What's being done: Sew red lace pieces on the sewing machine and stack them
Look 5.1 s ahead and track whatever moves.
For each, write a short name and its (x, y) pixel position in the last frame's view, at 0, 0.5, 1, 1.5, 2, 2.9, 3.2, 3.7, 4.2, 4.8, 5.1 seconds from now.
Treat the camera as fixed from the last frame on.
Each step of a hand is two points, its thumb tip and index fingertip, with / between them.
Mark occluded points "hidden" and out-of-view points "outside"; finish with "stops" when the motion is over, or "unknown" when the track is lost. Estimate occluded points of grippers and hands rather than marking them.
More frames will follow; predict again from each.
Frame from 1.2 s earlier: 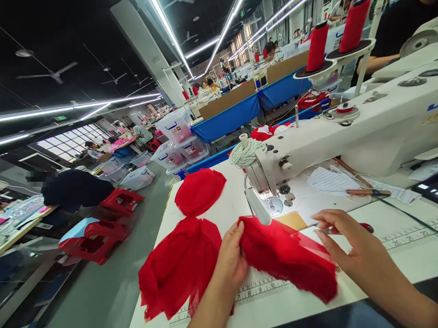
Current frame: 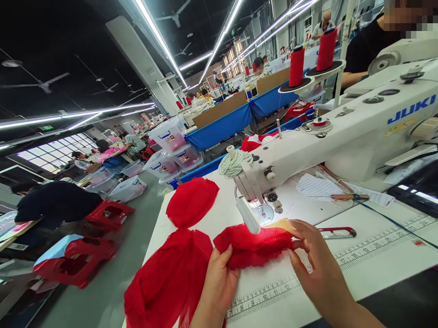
red lace and mesh piece: (253, 246) (255, 247) (259, 254) (281, 274) (286, 272) (283, 271) (282, 274) (279, 271) (284, 269) (285, 268) (287, 276)
left hand: (234, 243)/(229, 233) (234, 237)/(232, 233) (244, 242)/(242, 232) (276, 244)/(279, 245) (265, 238)/(264, 246) (269, 241)/(262, 248) (266, 245)/(258, 252) (265, 238)/(259, 242) (264, 238)/(261, 243) (262, 236)/(260, 242) (276, 253)/(273, 250)
right hand: (295, 247)/(291, 224) (291, 251)/(289, 229) (292, 261)/(284, 237) (281, 248)/(280, 246) (286, 242)/(285, 254) (278, 233)/(281, 241) (277, 236)/(277, 247) (278, 248)/(277, 252) (278, 231)/(278, 240) (279, 227)/(281, 235) (282, 238)/(281, 247)

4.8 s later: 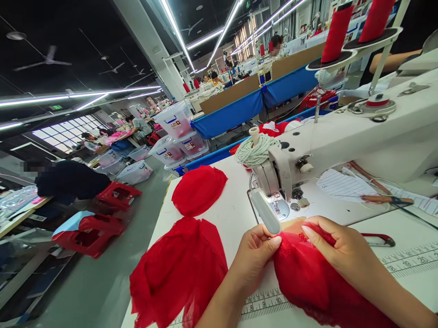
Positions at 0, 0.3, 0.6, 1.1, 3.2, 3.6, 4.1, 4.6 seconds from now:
red lace and mesh piece: (311, 277) (316, 287) (326, 313) outside (277, 265) (273, 237) (276, 223) (283, 214)
left hand: (285, 238)/(279, 242) (300, 258)/(295, 253) (299, 288)/(290, 283) (287, 313)/(292, 282) (291, 309)/(284, 306) (282, 252)/(274, 231) (261, 218)/(266, 203) unknown
right hand: (303, 227)/(302, 236) (309, 242)/(306, 252) (330, 264)/(317, 255) (320, 278)/(302, 261) (298, 273)/(305, 287) (288, 259)/(297, 265) (285, 229)/(287, 229) (308, 222)/(294, 220)

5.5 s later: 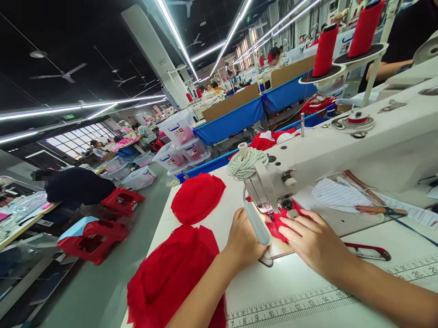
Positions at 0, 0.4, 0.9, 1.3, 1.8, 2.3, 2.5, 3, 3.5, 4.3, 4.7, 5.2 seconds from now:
red lace and mesh piece: (279, 223) (282, 225) (281, 222) (280, 223) (280, 219) (273, 215) (273, 215) (273, 215) stops
left hand: (263, 230)/(270, 224) (273, 242)/(272, 244) (279, 252)/(280, 234) (274, 242)/(277, 231) (281, 250)/(282, 233) (280, 247)/(276, 223) (281, 248)/(277, 224) (282, 248)/(277, 225) (284, 249)/(277, 225) stops
right hand: (290, 229)/(281, 233) (291, 235)/(280, 237) (295, 237)/(281, 238) (293, 231)/(279, 231) (293, 232)/(281, 236) (296, 226)/(278, 225) (296, 227)/(279, 223) (300, 229)/(279, 224) (299, 226)/(284, 226) (296, 225)/(280, 221) (299, 227)/(279, 219) (292, 206)/(290, 217)

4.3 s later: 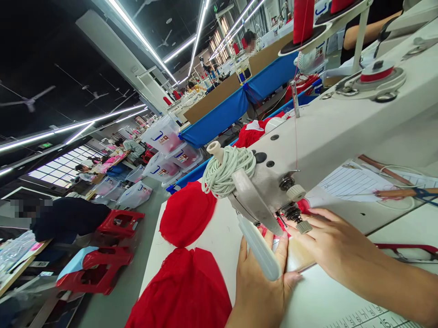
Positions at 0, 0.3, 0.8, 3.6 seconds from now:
right hand: (310, 235)/(288, 231) (314, 236)/(286, 229) (300, 213)/(300, 226) (309, 237)/(294, 242)

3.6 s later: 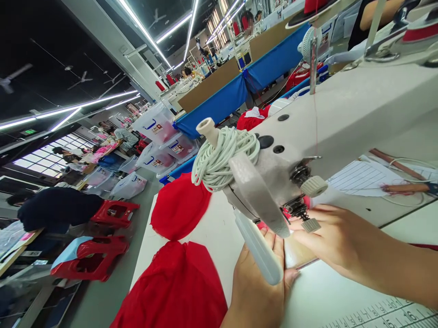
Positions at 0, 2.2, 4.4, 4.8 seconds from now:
red lace and mesh piece: (277, 220) (278, 216) (260, 218) (247, 251)
left hand: (301, 273)/(282, 235) (309, 281)/(280, 220) (290, 275)/(269, 241) (230, 257)/(220, 262)

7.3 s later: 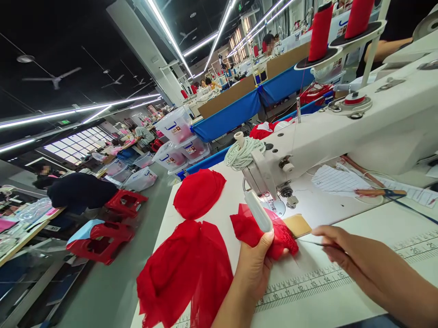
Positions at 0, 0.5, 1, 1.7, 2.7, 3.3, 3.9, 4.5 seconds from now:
red lace and mesh piece: (264, 232) (263, 232) (263, 232) (257, 230) stops
red-handled thread snips: (328, 244) (300, 237) (307, 243) (304, 240) (301, 232) (361, 230) stops
left hand: (274, 228)/(267, 220) (276, 228)/(273, 223) (272, 227)/(269, 223) (269, 227)/(264, 221) (269, 229)/(268, 229) (275, 230)/(271, 229) (269, 229)/(265, 221) (269, 230)/(264, 225)
right hand: (324, 247)/(312, 236) (302, 239)/(288, 229) (296, 241)/(295, 242) (284, 237)/(291, 249) (303, 232)/(294, 228) (321, 240)/(311, 230) (284, 234)/(284, 245) (288, 229)/(286, 246)

